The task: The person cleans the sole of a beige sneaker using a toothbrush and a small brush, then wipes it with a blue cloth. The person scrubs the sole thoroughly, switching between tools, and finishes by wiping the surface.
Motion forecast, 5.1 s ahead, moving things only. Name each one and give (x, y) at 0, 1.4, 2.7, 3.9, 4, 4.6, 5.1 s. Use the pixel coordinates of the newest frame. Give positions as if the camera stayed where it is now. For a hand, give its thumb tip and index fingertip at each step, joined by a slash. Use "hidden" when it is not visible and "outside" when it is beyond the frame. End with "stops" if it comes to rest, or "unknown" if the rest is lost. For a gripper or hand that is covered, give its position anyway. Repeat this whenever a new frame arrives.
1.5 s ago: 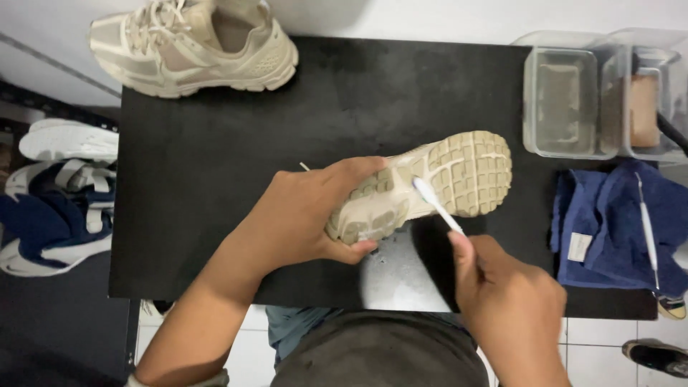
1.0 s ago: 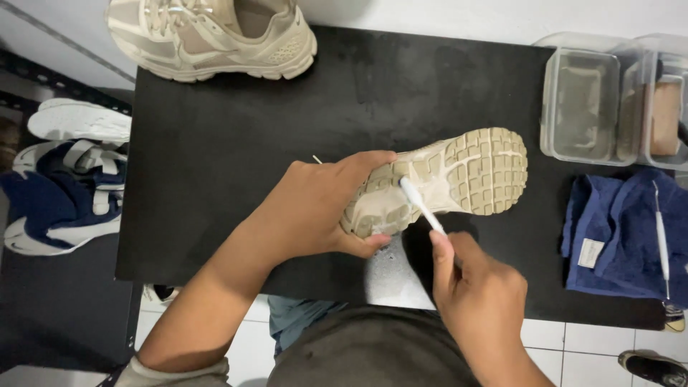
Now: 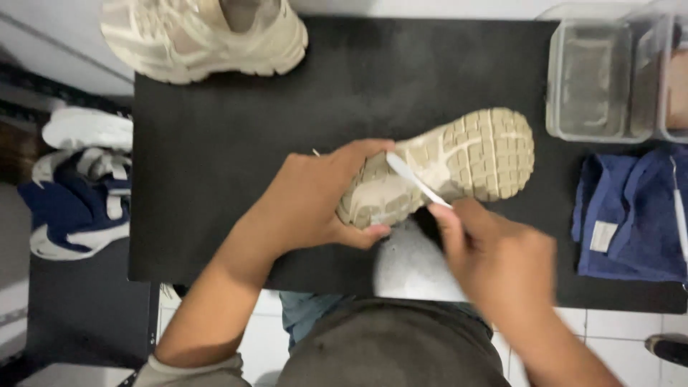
white and teal toothbrush: (435, 199) (456, 179) (479, 189) (486, 173) (478, 187) (470, 168) (467, 170)
left hand: (385, 230)/(390, 147) (384, 232)/(394, 151) (386, 233)/(392, 151) (380, 228)/(404, 151) (384, 228)/(404, 150) (381, 226)/(410, 150) (383, 222)/(410, 153)
right hand: (439, 211)/(456, 230) (463, 186)/(466, 187) (486, 201)/(496, 203) (500, 212)/(496, 178) (489, 227)/(491, 191) (479, 210)/(479, 169) (475, 213)/(480, 172)

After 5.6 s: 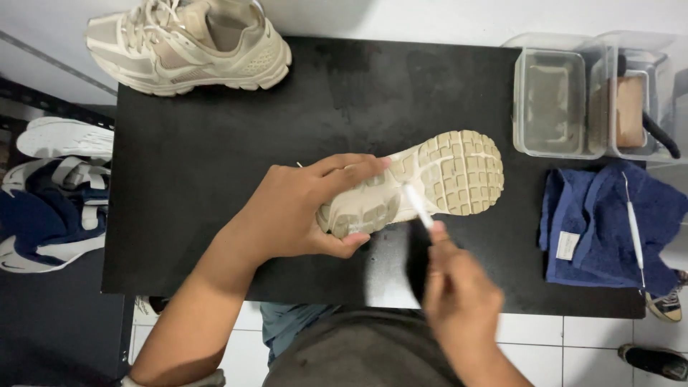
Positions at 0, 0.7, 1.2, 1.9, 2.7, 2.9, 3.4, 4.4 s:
beige sneaker: (411, 184) (409, 171) (410, 169) (412, 181) (420, 195) (419, 194) (409, 194) (406, 196)
white and teal toothbrush: (428, 224) (435, 219) (437, 218) (448, 218) (456, 189) (459, 192) (408, 200) (416, 201)
left hand: (362, 235)/(384, 165) (364, 217)/(379, 145) (363, 217)/(378, 144) (363, 235)/(374, 152) (363, 244)/(388, 172) (363, 245)/(387, 172) (362, 247)/(385, 174) (361, 249)/(381, 172)
right hand: (440, 258)/(434, 242) (445, 248)/(441, 232) (443, 249)/(442, 227) (464, 241)/(456, 219) (488, 190)/(458, 180) (485, 202)/(460, 189) (447, 197)/(414, 197) (456, 192)/(421, 197)

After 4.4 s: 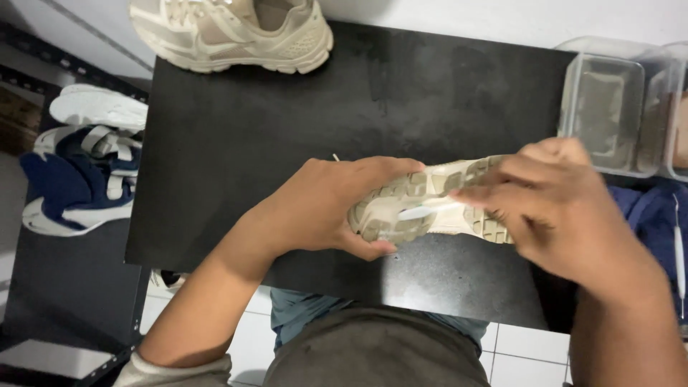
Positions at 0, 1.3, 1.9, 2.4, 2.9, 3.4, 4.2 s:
beige sneaker: (442, 198) (453, 195) (448, 194) (450, 192) (451, 183) (449, 179) (445, 195)
white and teal toothbrush: (451, 203) (471, 223) (443, 199) (471, 216) (447, 221) (463, 218) outside
left hand: (389, 247)/(419, 170) (392, 241)/(411, 163) (394, 242)/(409, 163) (392, 242)/(408, 161) (397, 230)/(407, 153) (394, 226)/(404, 151) (381, 242)/(408, 165)
right hand: (495, 198)/(458, 200) (469, 256)/(479, 212) (454, 254)/(449, 207) (475, 261)/(474, 228) (444, 266)/(448, 236) (467, 258)/(467, 228) outside

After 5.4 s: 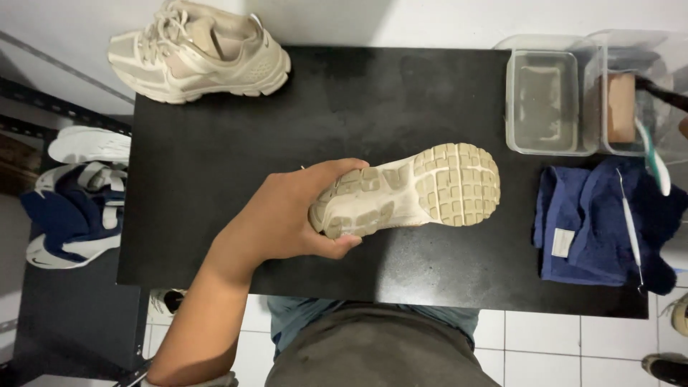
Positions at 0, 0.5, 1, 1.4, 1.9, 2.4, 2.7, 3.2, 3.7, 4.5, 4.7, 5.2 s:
beige sneaker: (404, 193) (406, 201) (406, 200) (400, 198) (391, 198) (392, 200) (390, 200) (396, 198) (402, 197) (410, 197) (408, 195) (409, 185)
small black brush: hidden hidden hidden (429, 198) (408, 210) (400, 201) (387, 201) (437, 194) (445, 207) (449, 224) (430, 245) (425, 249)
left hand: (353, 241)/(365, 170) (350, 246)/(369, 174) (363, 247)/(370, 175) (362, 246)/(369, 176) (361, 246)/(364, 180) (360, 246)/(366, 182) (362, 246)/(365, 179) (360, 245)/(366, 178) (360, 245)/(369, 177) (365, 244)/(369, 173) (367, 244)/(367, 172) (368, 232)/(364, 166)

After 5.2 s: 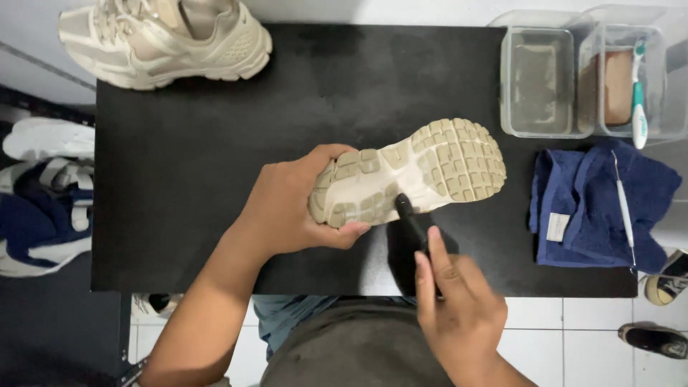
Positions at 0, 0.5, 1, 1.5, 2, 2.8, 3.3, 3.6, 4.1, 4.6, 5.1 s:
beige sneaker: (404, 175) (404, 175) (406, 182) (406, 190) (401, 191) (408, 189) (413, 188) (413, 189) (412, 184) (413, 178) (410, 192)
small black brush: (423, 242) (453, 232) (437, 229) (424, 213) (428, 184) (485, 167) (492, 145) (471, 189) (435, 243) (427, 248) (457, 204)
left hand: (363, 227)/(355, 157) (363, 228)/(354, 158) (364, 239)/(363, 164) (368, 243)/(364, 165) (366, 242)/(364, 166) (364, 241)/(366, 165) (367, 242)/(368, 165) (369, 242)/(367, 164) (369, 238)/(365, 164) (369, 231)/(360, 161) (372, 249)/(371, 172)
right hand: (431, 256)/(444, 230) (447, 244)/(459, 223) (440, 247)/(446, 220) (425, 232)/(430, 202) (466, 180)/(421, 171) (530, 145)/(475, 152) (528, 139)/(496, 124) (466, 195)/(477, 189) (440, 256)/(452, 233) (434, 259)/(450, 236) (483, 198)/(449, 194)

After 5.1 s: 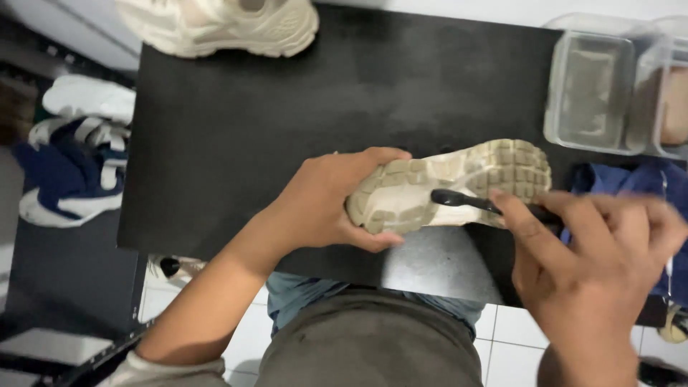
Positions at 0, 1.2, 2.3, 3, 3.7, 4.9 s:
beige sneaker: (446, 188) (419, 144) (417, 146) (446, 182) (452, 192) (449, 179)
small black brush: (493, 206) (441, 224) (469, 229) (488, 193) (475, 211) (505, 221)
left hand: (398, 241)/(408, 162) (416, 240)/(359, 149) (414, 242)/(356, 147) (410, 247)/(399, 162) (409, 251)/(410, 168) (416, 233)/(394, 162)
right hand: (523, 204)/(487, 195) (449, 235)/(447, 217) (483, 223)/(486, 217) (474, 200)/(484, 185) (477, 213)/(471, 199) (504, 224)/(521, 218)

